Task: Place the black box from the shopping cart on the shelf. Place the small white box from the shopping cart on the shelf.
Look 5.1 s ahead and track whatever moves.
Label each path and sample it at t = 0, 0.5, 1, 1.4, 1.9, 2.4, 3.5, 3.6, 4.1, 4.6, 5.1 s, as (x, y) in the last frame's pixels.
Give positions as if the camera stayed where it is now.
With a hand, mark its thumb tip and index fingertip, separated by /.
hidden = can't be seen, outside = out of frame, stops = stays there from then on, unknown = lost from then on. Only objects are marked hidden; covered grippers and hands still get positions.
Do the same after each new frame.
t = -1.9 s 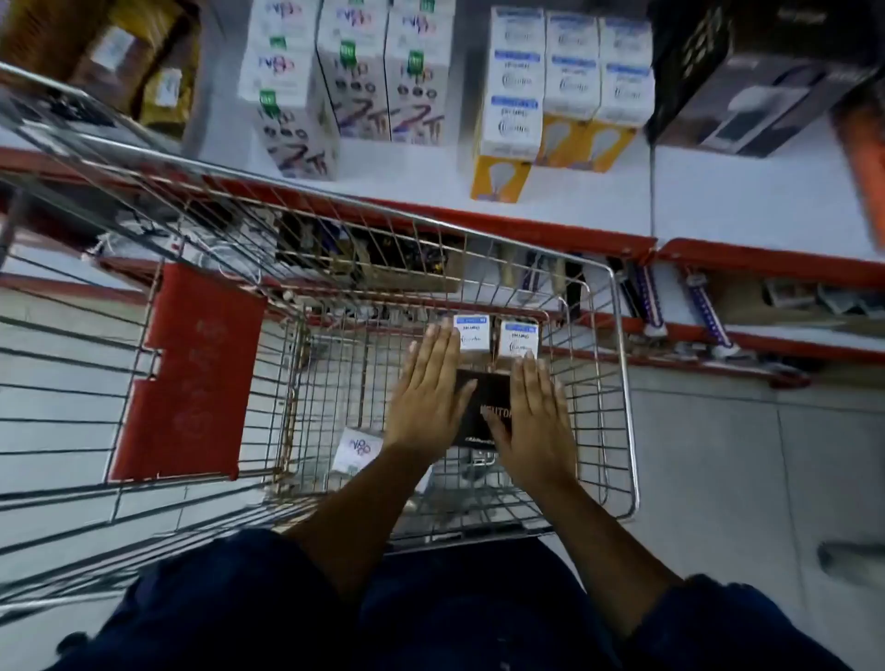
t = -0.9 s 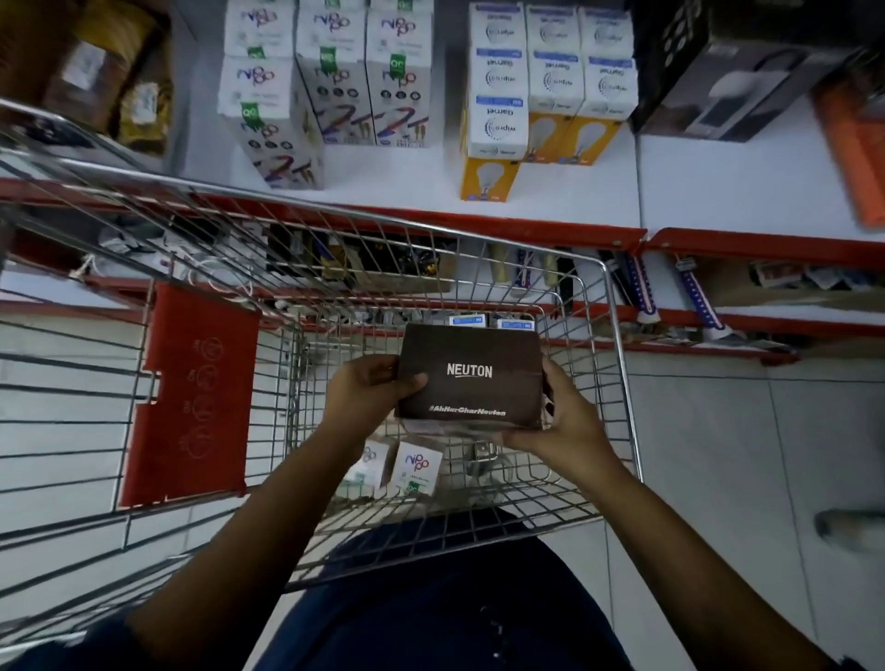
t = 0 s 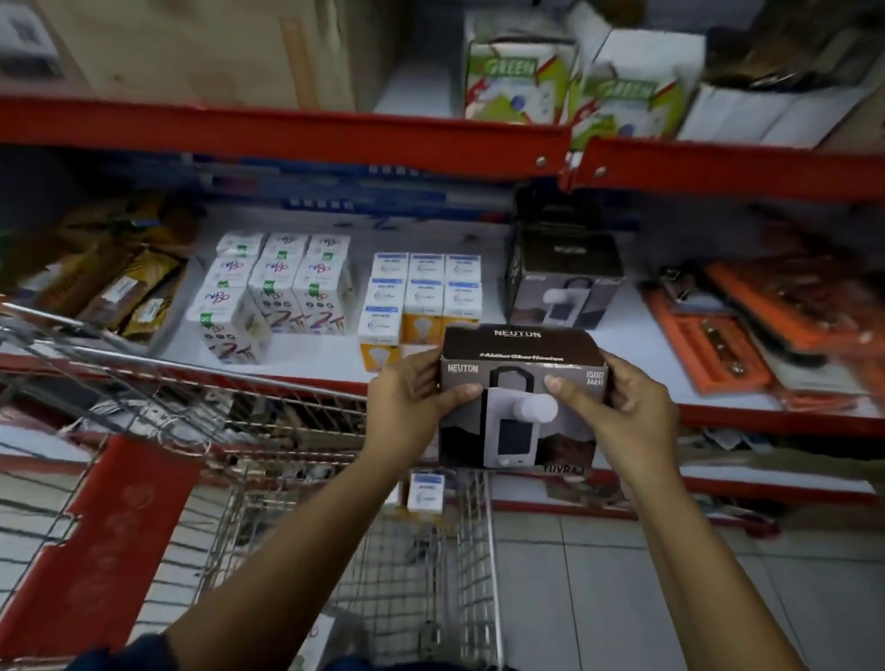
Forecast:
black Neuton box: (521, 400) (577, 341) (564, 330) (579, 334) stops
small white and yellow bulb box: (375, 484) (375, 484) (375, 484) (375, 484) (375, 484) (391, 486) (418, 403) (423, 378) (429, 341) stops
small white and yellow bulb box: (426, 494) (426, 494) (426, 494) (426, 494) (426, 494) (417, 496) (470, 406) (475, 381) (459, 337) (458, 344) (469, 341)
left hand: (477, 393)/(463, 353) (556, 354)/(541, 330) (537, 351)/(527, 325) (492, 392)/(473, 336) (383, 493)/(374, 440) (386, 499)/(392, 454) (422, 398)/(423, 363) (429, 374)/(432, 335) (425, 343)/(435, 304) (426, 341)/(427, 298) (356, 438)/(357, 385)
right hand: (550, 381)/(570, 347) (613, 353)/(634, 323) (595, 348)/(621, 321) (515, 392)/(565, 342) (382, 495)/(413, 455) (420, 518)/(421, 466) (453, 408)/(459, 371) (458, 383)/(456, 336) (458, 334)/(444, 289) (456, 383)/(457, 326) (386, 438)/(411, 385)

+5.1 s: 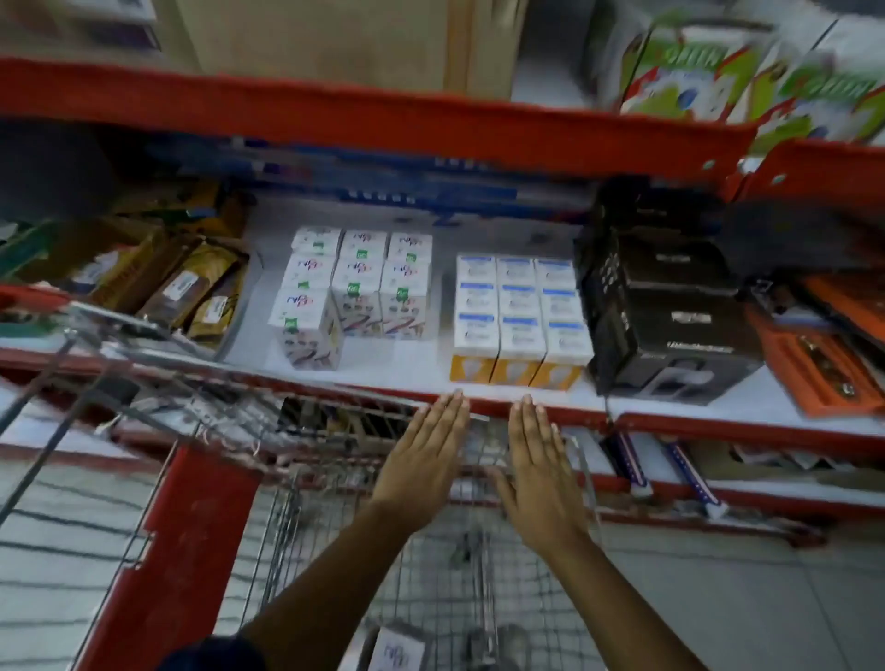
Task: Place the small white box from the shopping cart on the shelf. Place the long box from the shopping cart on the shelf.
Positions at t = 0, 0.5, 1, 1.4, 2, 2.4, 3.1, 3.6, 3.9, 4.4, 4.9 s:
long white Nippo box: (346, 655) (346, 655) outside (370, 611) (368, 455) (344, 352) (348, 327) stops
long white Nippo box: (397, 650) (397, 650) outside (418, 608) (439, 455) (407, 356) (392, 328) (397, 333) stops
left hand: (457, 459)/(459, 401) (356, 658)/(375, 584) outside/(369, 614) (363, 628)/(380, 573) (375, 445)/(394, 395) (354, 347)/(371, 290) (353, 332)/(367, 289) (353, 323)/(369, 280) (332, 317)/(293, 268) (287, 304)/(273, 306) (399, 326)/(379, 297)
right hand: (492, 460)/(519, 403) (371, 666)/(407, 568) outside/(387, 621) (408, 647)/(420, 582) (433, 437)/(430, 396) (393, 356)/(396, 316) (383, 344)/(381, 310) (397, 326)/(376, 287) (381, 321)/(428, 287) (398, 326)/(419, 326) (525, 324)/(535, 312)

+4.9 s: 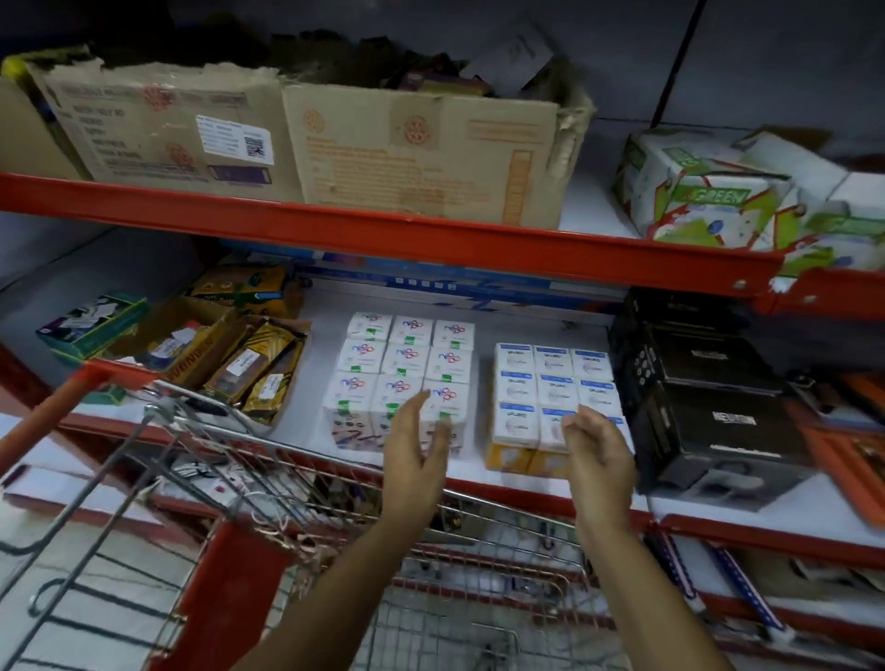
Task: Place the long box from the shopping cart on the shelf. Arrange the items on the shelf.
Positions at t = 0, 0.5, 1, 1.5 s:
black Neuton box: (722, 445) (722, 445) (722, 445) (696, 439)
left hand: (448, 420)/(429, 390) (514, 484)/(510, 435) (538, 482)/(506, 443) (687, 441)/(674, 456)
right hand: (567, 422)/(576, 409) (614, 446)/(605, 434) (651, 463)/(643, 449) (812, 452)/(766, 456)

